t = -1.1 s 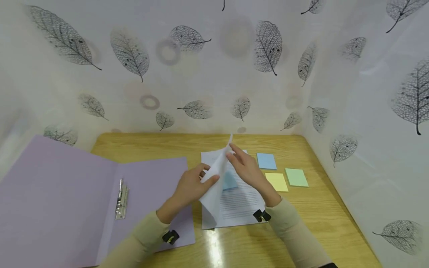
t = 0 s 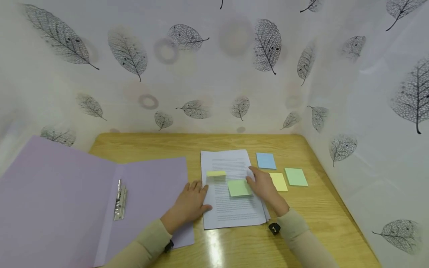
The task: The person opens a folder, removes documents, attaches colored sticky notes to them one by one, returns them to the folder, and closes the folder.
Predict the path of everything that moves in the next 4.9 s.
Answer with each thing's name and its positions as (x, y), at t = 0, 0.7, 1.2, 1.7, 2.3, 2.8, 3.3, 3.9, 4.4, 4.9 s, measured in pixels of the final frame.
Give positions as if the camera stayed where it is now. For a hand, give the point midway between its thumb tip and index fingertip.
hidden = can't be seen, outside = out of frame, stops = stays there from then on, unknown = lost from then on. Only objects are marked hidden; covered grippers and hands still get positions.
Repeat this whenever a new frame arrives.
purple folder: (91, 208) (91, 208) (91, 208) (91, 208) (89, 207) (94, 202) (98, 197) (123, 182) (145, 178) (152, 177)
stack of printed documents: (232, 190) (232, 188) (232, 187) (233, 187) (230, 185) (230, 185) (231, 180) (237, 173) (220, 177) (213, 178)
printed sheet with yellow and green notes: (231, 188) (231, 187) (232, 187) (232, 187) (229, 185) (229, 184) (230, 180) (237, 172) (220, 176) (214, 177)
left hand: (209, 197) (207, 196) (207, 196) (199, 190) (96, 230) unknown
right hand: (248, 172) (252, 184) (251, 182) (249, 181) (246, 178) (245, 178) (246, 173) (253, 167) (236, 170) (228, 171)

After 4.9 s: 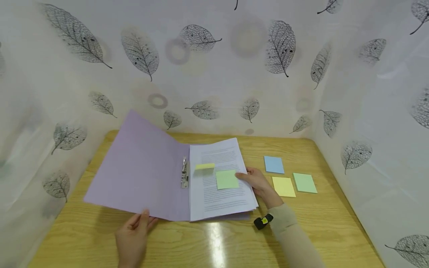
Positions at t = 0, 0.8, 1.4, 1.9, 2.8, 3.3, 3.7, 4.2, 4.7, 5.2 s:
left hand: (147, 211) (149, 214) (173, 189) (180, 158) (188, 165) (189, 163) (188, 166) (188, 171) (187, 176) (184, 188)

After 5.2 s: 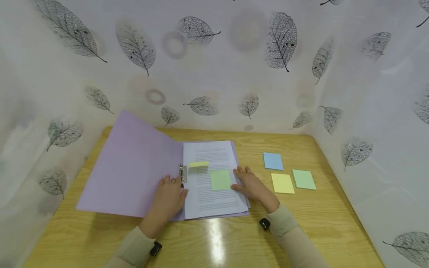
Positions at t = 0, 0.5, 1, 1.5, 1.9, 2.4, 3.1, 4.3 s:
purple folder: (156, 173) (156, 173) (156, 173) (156, 173) (159, 171) (169, 171) (203, 167) (211, 175)
left hand: (182, 185) (184, 187) (176, 178) (84, 159) (99, 161) (143, 162) (186, 168) (188, 178)

